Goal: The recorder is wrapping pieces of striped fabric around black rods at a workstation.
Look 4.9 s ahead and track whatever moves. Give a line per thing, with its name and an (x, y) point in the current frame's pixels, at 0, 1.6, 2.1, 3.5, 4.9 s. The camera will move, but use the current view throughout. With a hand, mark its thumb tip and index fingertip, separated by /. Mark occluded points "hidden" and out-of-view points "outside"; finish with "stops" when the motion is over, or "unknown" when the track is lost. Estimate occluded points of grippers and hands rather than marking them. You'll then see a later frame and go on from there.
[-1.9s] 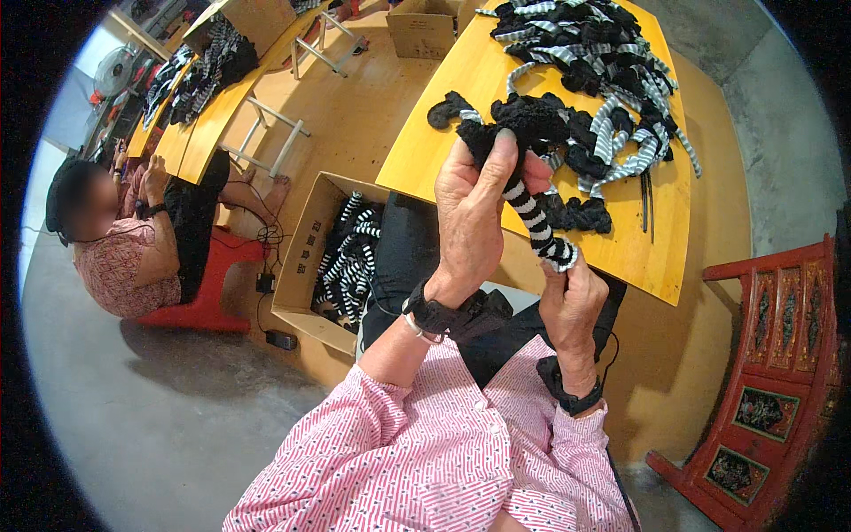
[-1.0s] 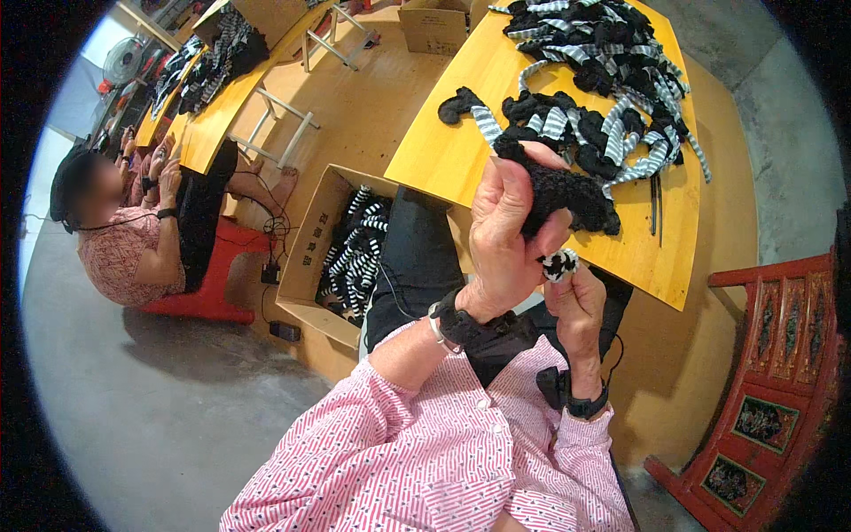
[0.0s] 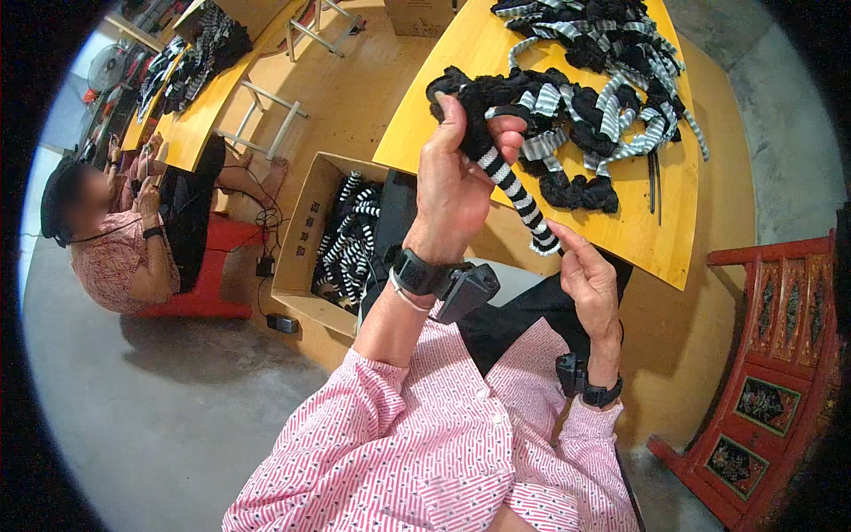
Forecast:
black-and-white striped fabric piece: (500, 170) (530, 202) (336, 185) hidden hidden
thin black rod: hidden (613, 130) (635, 168) (644, 136) (562, 153)
black-and-white striped fabric piece: hidden hidden (538, 145) (581, 138) (546, 191)
left hand: (439, 97)/(490, 106) (554, 166)/(564, 174) (329, 143)/(341, 137) (554, 136)/(563, 125) (536, 189)/(541, 194)
right hand: (563, 254)/(551, 225) (590, 193)/(586, 189) (625, 205)/(616, 209) (622, 177)/(606, 156) (549, 207)/(551, 201)

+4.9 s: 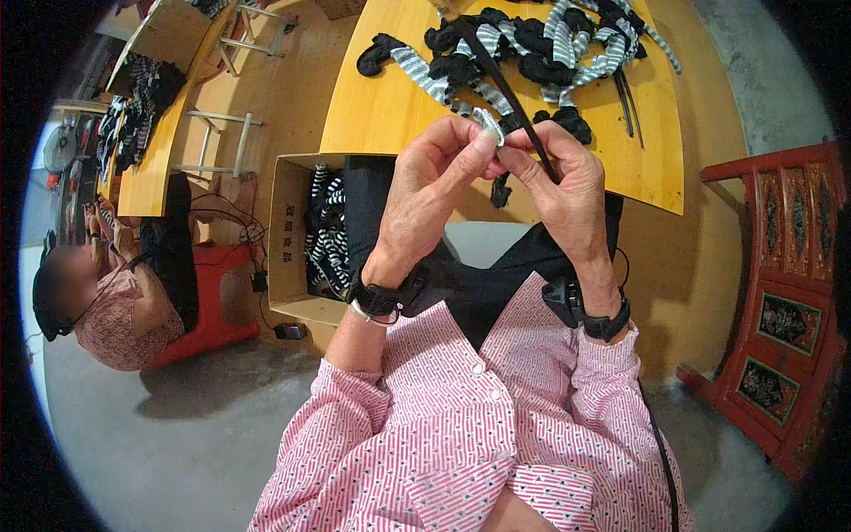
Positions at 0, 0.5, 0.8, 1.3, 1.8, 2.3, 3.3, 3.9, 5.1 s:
thin black rod: (505, 90) (497, 94) (475, 102) (468, 113) (452, 119) (477, 101) (480, 102) (515, 86) (509, 92)
black-and-white striped fabric piece: (493, 137) (489, 147) (485, 149) (498, 158) (490, 159) (491, 156) (487, 155) (501, 173) (498, 167)
left hand: (482, 138)/(492, 141) (480, 150)/(474, 124) (482, 166)/(471, 124) (492, 171)/(479, 138) (487, 166)/(473, 150) (489, 169)/(467, 142) (476, 173)/(452, 153) (502, 186)/(503, 175) (488, 172)/(482, 182)
right hand: (504, 154)/(507, 147) (520, 162)/(513, 153) (512, 173)/(509, 164) (514, 172)/(519, 157) (509, 166)/(511, 154) (500, 170)/(510, 161) (506, 175)/(514, 172) (521, 162)/(523, 163) (523, 172)/(531, 172)

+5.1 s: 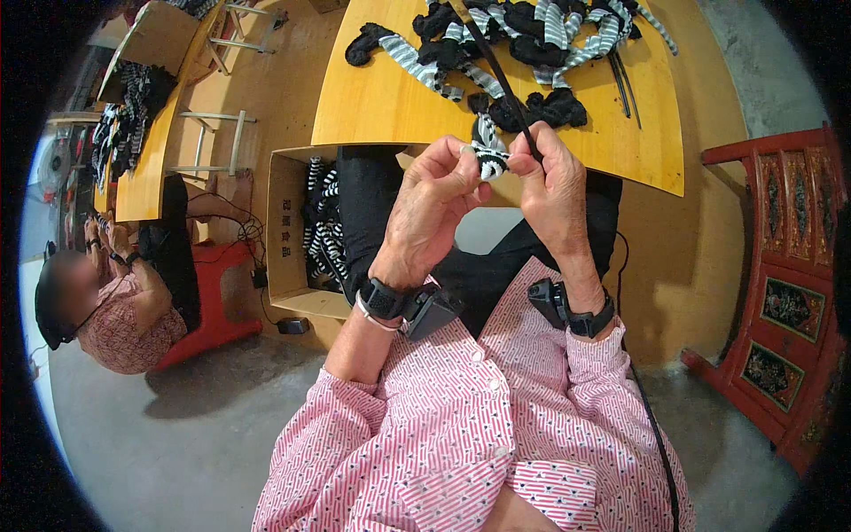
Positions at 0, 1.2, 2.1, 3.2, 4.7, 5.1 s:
thin black rod: (497, 73) (531, 71) (476, 83) (496, 78) (539, 79) (537, 82)
black-and-white striped fabric piece: (488, 149) (505, 151) (491, 174) (489, 167) (508, 171) (502, 165)
left hand: (477, 155)/(473, 166) (498, 159)/(501, 144) (477, 170)/(472, 165) (477, 168)/(462, 162) (500, 180)/(494, 175) (490, 169)/(482, 163)
right hand: (515, 154)/(523, 154) (520, 134)/(520, 144) (513, 157)/(523, 153) (518, 150)/(525, 156) (523, 155)/(529, 161) (522, 161)/(525, 162)

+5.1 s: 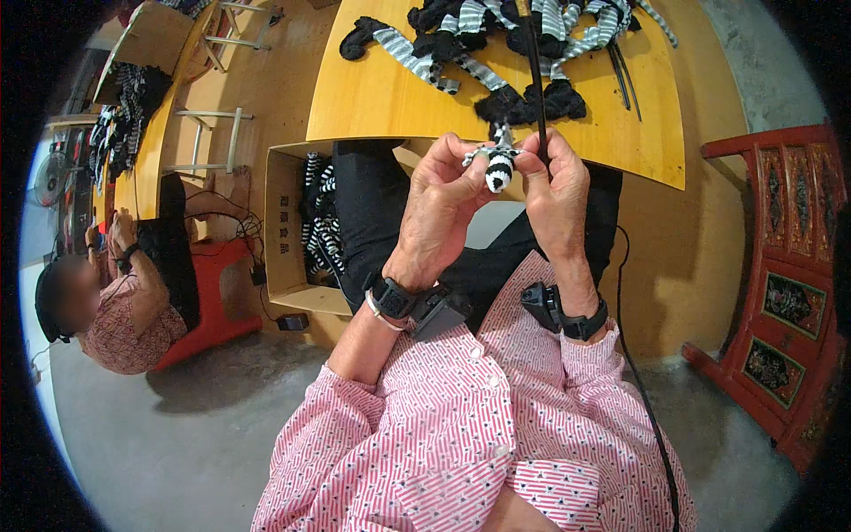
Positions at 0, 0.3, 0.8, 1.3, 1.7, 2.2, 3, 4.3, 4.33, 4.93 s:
thin black rod: (535, 73) (536, 70) (521, 72) (498, 73) (527, 76) (506, 77) (525, 75) (524, 60) (522, 61) (516, 69)
black-and-white striped fabric piece: (500, 157) (495, 164) (492, 162) (496, 163) (500, 171) (505, 189) (496, 167) (495, 166) (495, 167) (497, 161)
left hand: (487, 162)/(479, 155) (490, 178)/(479, 166) (484, 168)/(471, 161) (491, 175)/(485, 142) (500, 190)/(499, 160) (493, 218)/(498, 210) (486, 168)/(491, 171) (484, 167)/(484, 171) (483, 165)/(483, 170) (485, 163)/(489, 144)
right hand: (520, 153)/(524, 154) (516, 147)/(523, 154) (511, 154)/(512, 156) (511, 156)/(505, 153) (513, 154)/(516, 159) (505, 158)/(506, 160) (510, 145)/(514, 153) (509, 143)/(516, 151) (509, 140)/(516, 150) (512, 151)/(512, 151)

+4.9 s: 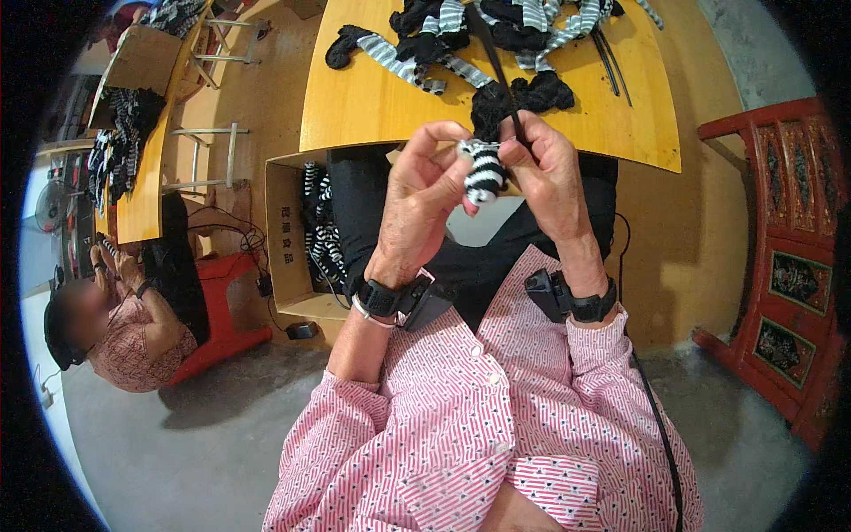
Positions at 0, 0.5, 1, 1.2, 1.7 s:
thin black rod: (496, 64) (506, 67) (454, 86) (474, 70) (459, 53)
black-and-white striped fabric piece: (484, 157) (493, 170) (488, 212) (476, 167) (445, 128)
left hand: (471, 160)/(474, 141) (493, 180)/(492, 151) (478, 220)/(490, 199) (463, 174)/(470, 147) (443, 115)/(435, 89)
right hand: (499, 146)/(500, 146) (500, 141)/(508, 146) (480, 174)/(488, 175) (491, 140)/(490, 155) (465, 116)/(459, 120)

